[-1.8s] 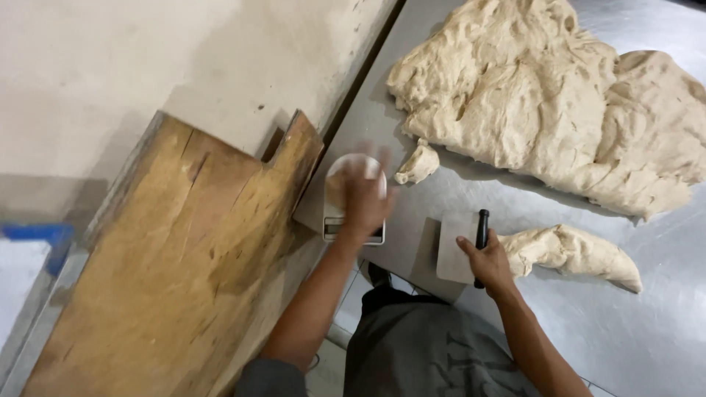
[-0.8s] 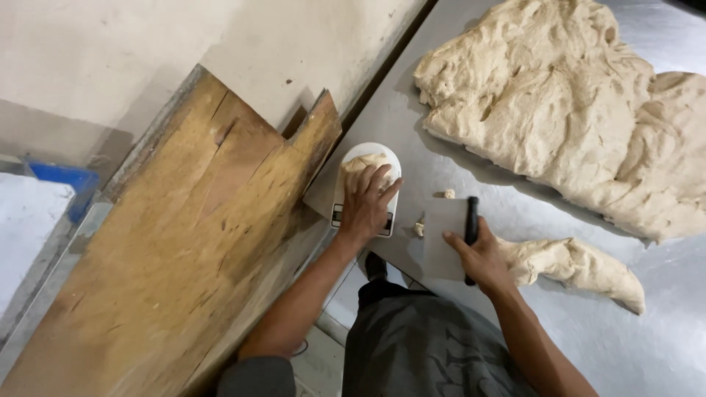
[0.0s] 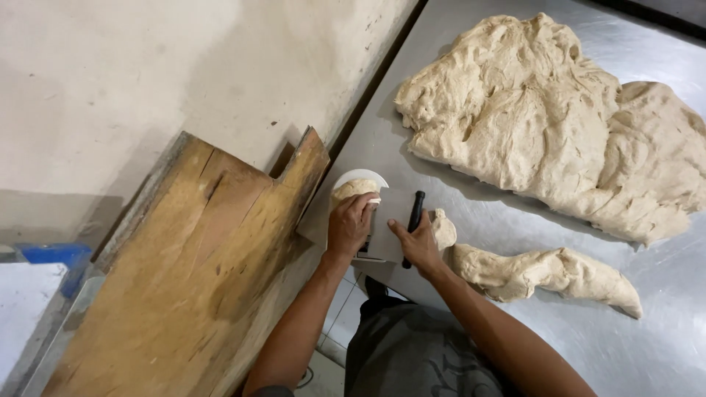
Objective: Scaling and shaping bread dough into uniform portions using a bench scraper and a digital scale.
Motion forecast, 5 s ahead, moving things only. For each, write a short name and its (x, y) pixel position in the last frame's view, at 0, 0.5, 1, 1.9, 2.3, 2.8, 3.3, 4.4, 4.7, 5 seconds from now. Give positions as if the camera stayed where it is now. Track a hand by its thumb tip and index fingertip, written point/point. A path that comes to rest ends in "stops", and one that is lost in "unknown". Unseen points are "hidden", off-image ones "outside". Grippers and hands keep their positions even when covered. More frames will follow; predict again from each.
bench scraper with black handle: (395, 226) (399, 198) (431, 218) (508, 214) (469, 216) (408, 229) (423, 210) (441, 216) (400, 236) (393, 222)
dough portion: (354, 192) (364, 183) (364, 183) (364, 183) (385, 215) (374, 205) (375, 213) (376, 210) (371, 212) (372, 219)
small dough scrap: (442, 229) (442, 229) (443, 232) (444, 237) (430, 249) stops
left hand: (373, 202)/(375, 193) (420, 228)/(422, 218) (363, 194)/(361, 179) (450, 260)/(460, 249) (395, 235)/(392, 217) (381, 233)/(382, 219) (451, 265)/(452, 253) (384, 240)/(377, 226) (380, 240)/(376, 230) (432, 260)/(431, 248)
right hand: (388, 221)/(404, 214) (415, 207)/(392, 210) (433, 212)/(433, 210) (508, 218)/(515, 198) (473, 218)/(485, 213) (408, 228)/(418, 224) (423, 215)/(430, 213) (446, 218)/(448, 195) (399, 234)/(405, 217) (398, 227)/(409, 220)

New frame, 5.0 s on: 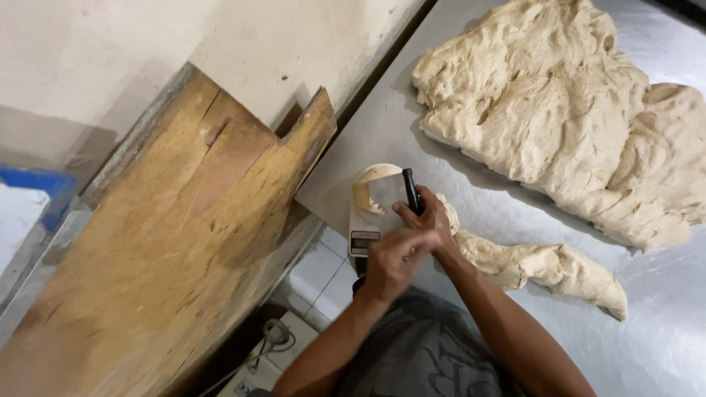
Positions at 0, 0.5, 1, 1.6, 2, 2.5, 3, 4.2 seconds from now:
bench scraper with black handle: (393, 198) (493, 194) (478, 203) (491, 202) stops
dough portion: (368, 190) (368, 190) (379, 190) (375, 158) (512, 241) outside outside outside
small dough scrap: (447, 214) (440, 210) (430, 213) stops
left hand: (430, 238)/(431, 227) (459, 241)/(460, 231) (424, 217)/(417, 194) (362, 151)/(361, 163) (486, 247)/(483, 215) outside outside outside
right hand: (397, 203)/(410, 197) (498, 197)/(505, 173) (489, 206)/(490, 184) (391, 177)/(402, 152) (524, 231)/(510, 230) outside outside outside

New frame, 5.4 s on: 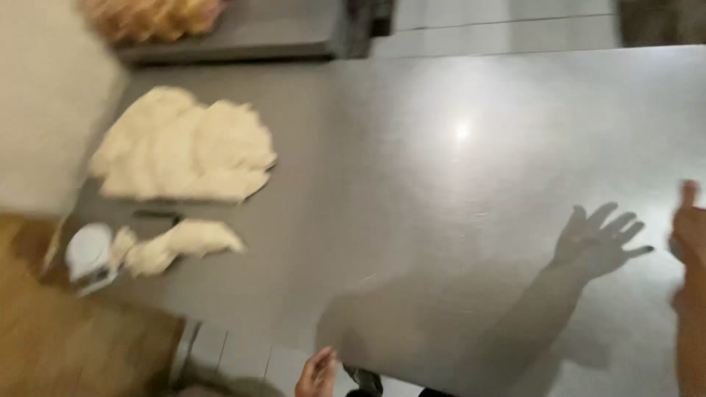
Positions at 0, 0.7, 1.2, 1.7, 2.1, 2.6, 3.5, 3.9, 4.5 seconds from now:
bench scraper with black handle: (158, 219) (158, 219) (144, 233) (113, 230) (124, 255) (130, 256) (142, 267) (147, 263) (93, 262)
dough portion: hidden hidden hidden hidden (135, 271) (115, 272) (46, 239) stops
small dough scrap: (122, 243) (122, 243) (122, 243) (122, 243) (122, 243) (122, 243) (100, 250) (74, 243) (72, 241)
left hand: (331, 360)/(325, 351) outside (90, 316)/(84, 311) (96, 284)/(80, 266) (130, 283)/(121, 255) (99, 284)/(98, 262) (91, 263)/(92, 244) (75, 259)/(67, 237) (81, 265)/(80, 258)
right hand: (588, 195)/(623, 189) (107, 296)/(113, 285) (141, 231)/(146, 215) (101, 232)/(107, 215) (109, 266)/(117, 261) (114, 265)/(123, 261) (123, 264)/(138, 264) (129, 259)/(141, 254) (77, 263)/(90, 249)

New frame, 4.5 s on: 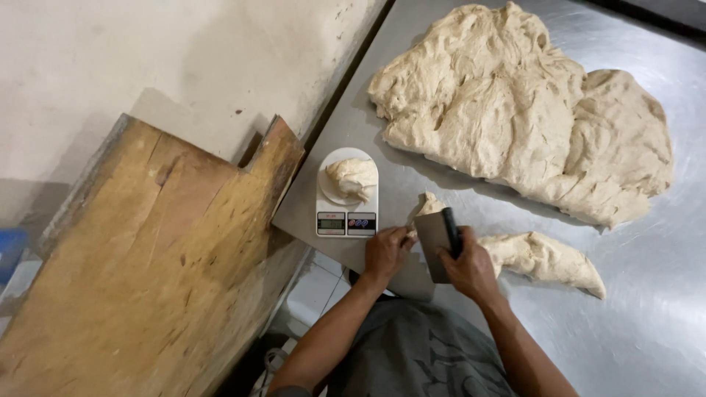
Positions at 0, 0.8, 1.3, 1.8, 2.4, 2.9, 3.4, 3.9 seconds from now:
bench scraper with black handle: (437, 243) (418, 239) (436, 242) (421, 239) (412, 222) (456, 251) (569, 307) (565, 334)
left hand: (416, 240)/(411, 228) (350, 172)/(342, 158) (410, 240)/(411, 229) (406, 239)/(405, 232) (396, 222)/(393, 222) (349, 183)/(354, 176) (420, 241)/(417, 223) (415, 234)/(413, 225)
right hand: (440, 247)/(456, 230) (415, 240)/(432, 229) (435, 247)/(453, 239) (424, 249)/(440, 235) (408, 237)/(429, 217) (449, 255)/(463, 245) (567, 304)/(589, 305) (564, 329)/(572, 340)

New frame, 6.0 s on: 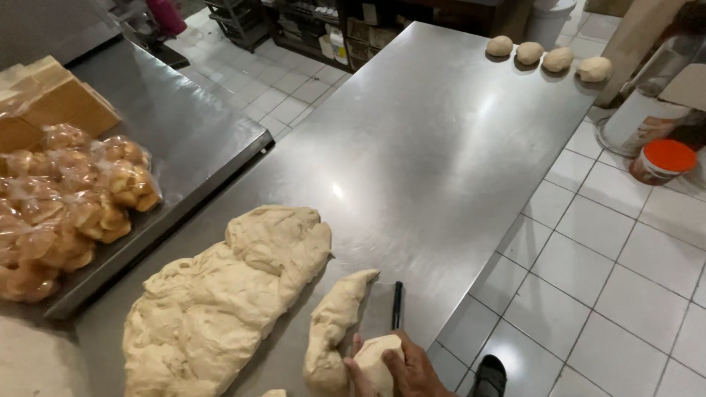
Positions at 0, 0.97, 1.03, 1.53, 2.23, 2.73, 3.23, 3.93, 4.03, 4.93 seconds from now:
dough portion: (376, 362) (581, 199) (581, 192) (580, 95) (527, 117) (541, 81) (524, 88) (562, 49) (566, 56) (612, 28)
right hand: (387, 346)/(376, 346) (595, 183)/(580, 189) (588, 176)/(581, 186) (601, 89)/(584, 96) (531, 113)/(524, 106) (541, 64)/(530, 69) (538, 62)/(518, 70) (607, 10)/(566, 17) (616, 12)/(579, 17) (609, 25)/(613, 18)

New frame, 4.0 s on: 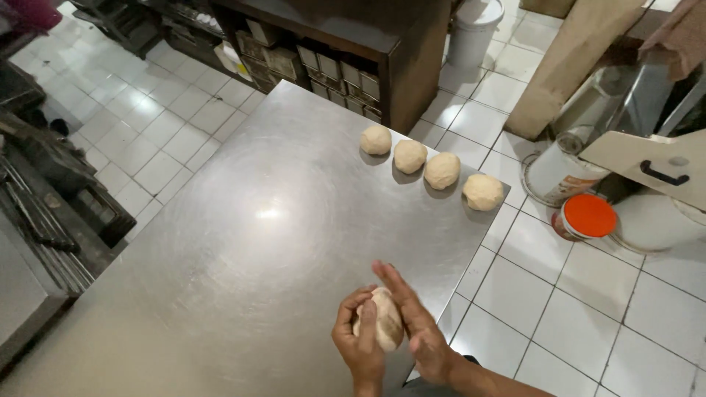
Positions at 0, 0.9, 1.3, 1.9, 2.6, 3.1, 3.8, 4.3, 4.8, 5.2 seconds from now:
dough portion: (381, 319) (470, 224) (454, 232) (454, 232) hidden hidden hidden hidden hidden hidden
left hand: (368, 306)/(369, 294) (421, 267)/(416, 246) (367, 317)/(361, 308) (353, 341)/(346, 335) outside outside outside outside outside outside
right hand: (419, 334)/(393, 267) (465, 221)/(471, 206) (431, 203)/(442, 181) (424, 169)/(442, 157) outside outside outside outside outside outside

